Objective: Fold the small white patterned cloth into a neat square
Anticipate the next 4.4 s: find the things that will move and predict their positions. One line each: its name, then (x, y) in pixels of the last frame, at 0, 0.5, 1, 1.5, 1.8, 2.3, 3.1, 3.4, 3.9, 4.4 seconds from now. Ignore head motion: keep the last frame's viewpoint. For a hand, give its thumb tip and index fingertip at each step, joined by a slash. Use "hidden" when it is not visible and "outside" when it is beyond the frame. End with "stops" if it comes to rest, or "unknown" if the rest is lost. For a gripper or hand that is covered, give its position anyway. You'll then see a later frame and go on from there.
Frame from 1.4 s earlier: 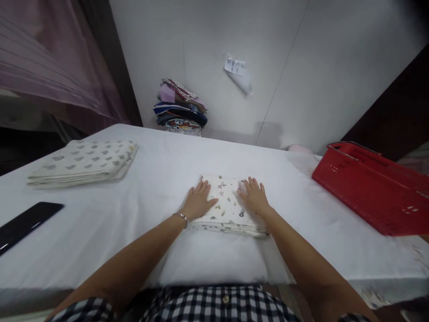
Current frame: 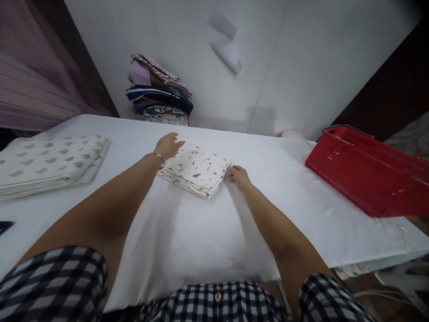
small white patterned cloth: (196, 168) (193, 167) (195, 167) (195, 168) (195, 168) (195, 168) (215, 178) stops
left hand: (188, 146)/(184, 143) (208, 189)/(208, 189) (207, 188)/(208, 191) (209, 193)/(210, 194) (210, 194)/(210, 193) (211, 204)/(211, 193) (191, 210)/(202, 203) (191, 212)/(194, 199) (199, 210)/(196, 211) (201, 205)/(196, 215)
right hand: (230, 168)/(230, 168) (220, 181)/(216, 180) (217, 191)/(211, 189) (216, 191)/(210, 190) (216, 191)/(211, 191) (229, 168)/(229, 164) (241, 185)/(242, 182) (225, 192)/(222, 189) (203, 203)/(200, 206) (205, 202)/(202, 206)

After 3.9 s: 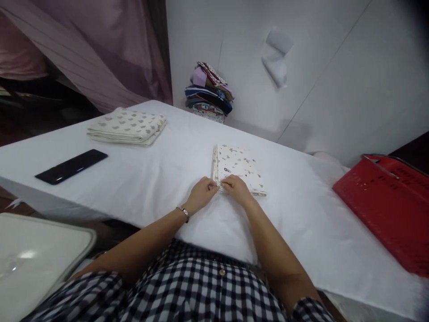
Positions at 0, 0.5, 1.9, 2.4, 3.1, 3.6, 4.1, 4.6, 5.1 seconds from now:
right hand: (223, 184)/(220, 186) (224, 184)/(221, 186) (220, 189)/(219, 186) (222, 186)/(221, 187) (227, 183)/(226, 183) (226, 182)/(226, 181) (226, 183)/(225, 181) (221, 187)/(221, 181) (230, 181)/(228, 176)

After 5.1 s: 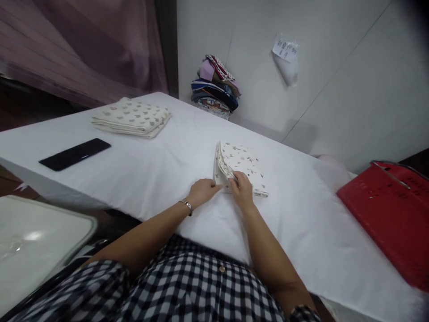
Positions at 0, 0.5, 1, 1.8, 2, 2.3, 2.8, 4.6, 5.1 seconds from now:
left hand: (221, 187)/(214, 192) (221, 185)/(215, 186) (221, 184)/(215, 181) (216, 185)/(215, 176) (214, 183)/(214, 176) (224, 189)/(215, 189) (222, 181)/(216, 178) (225, 172)/(216, 167) (225, 178)/(214, 171)
right hand: (231, 179)/(230, 173) (224, 183)/(221, 178) (228, 181)/(226, 175) (221, 186)/(223, 175) (229, 181)/(229, 172) (231, 179)/(231, 170) (227, 182)/(225, 173) (256, 197)/(259, 184) (264, 194)/(262, 183)

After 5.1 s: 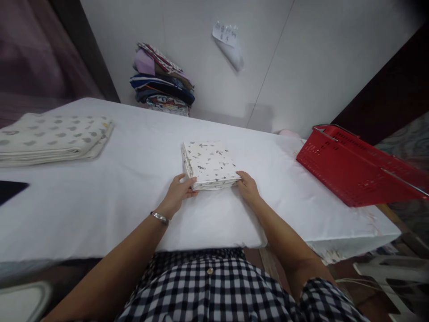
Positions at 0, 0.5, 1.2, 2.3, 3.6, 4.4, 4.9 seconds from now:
small white patterned cloth: (210, 163) (211, 168) (211, 167) (206, 168) (209, 172) (210, 169) (210, 173)
left hand: (198, 178)/(186, 174) (200, 188)/(188, 180) (199, 191)/(191, 184) (197, 193)/(200, 186) (197, 194)/(199, 187) (197, 193)/(188, 180) (196, 198)/(183, 188)
right hand: (240, 181)/(236, 172) (244, 186)/(238, 177) (196, 175)/(193, 166) (184, 163)/(184, 155) (212, 153)/(215, 146) (234, 171)/(237, 168) (231, 178)/(236, 167)

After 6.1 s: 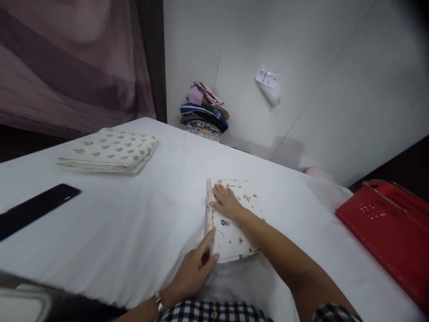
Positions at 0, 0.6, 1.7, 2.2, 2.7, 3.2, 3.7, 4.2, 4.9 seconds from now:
small white patterned cloth: (235, 217) (234, 217) (228, 202) (227, 200) (229, 198) (230, 201) stops
left hand: (216, 253)/(213, 229) (216, 254)/(219, 240) (193, 198)/(185, 190) (195, 199)/(188, 189) stops
right hand: (210, 203)/(211, 188) (223, 185)/(220, 177) (243, 177)/(247, 178) (252, 180)/(254, 182) (238, 210)/(237, 201) (237, 242)/(240, 231) (238, 237)/(236, 220) (239, 237)/(237, 217) (240, 245)/(231, 231)

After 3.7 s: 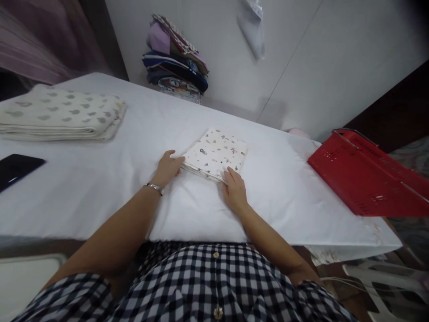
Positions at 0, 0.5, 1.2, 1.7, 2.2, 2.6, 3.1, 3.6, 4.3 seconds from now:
left hand: (184, 159)/(176, 152) (185, 158)/(176, 151) (183, 160)/(175, 151) (180, 160)/(175, 153) (180, 161)/(179, 159) (180, 162)/(179, 162) (181, 163)/(179, 163) (181, 163)/(179, 157) (181, 163)/(186, 158)
right hand: (226, 185)/(223, 172) (227, 185)/(224, 169) (228, 190)/(220, 181) (199, 190)/(198, 169) (204, 150)/(197, 149) (200, 148)/(196, 149) (199, 148)/(194, 149) (198, 147)/(194, 148) (195, 149)/(193, 151)

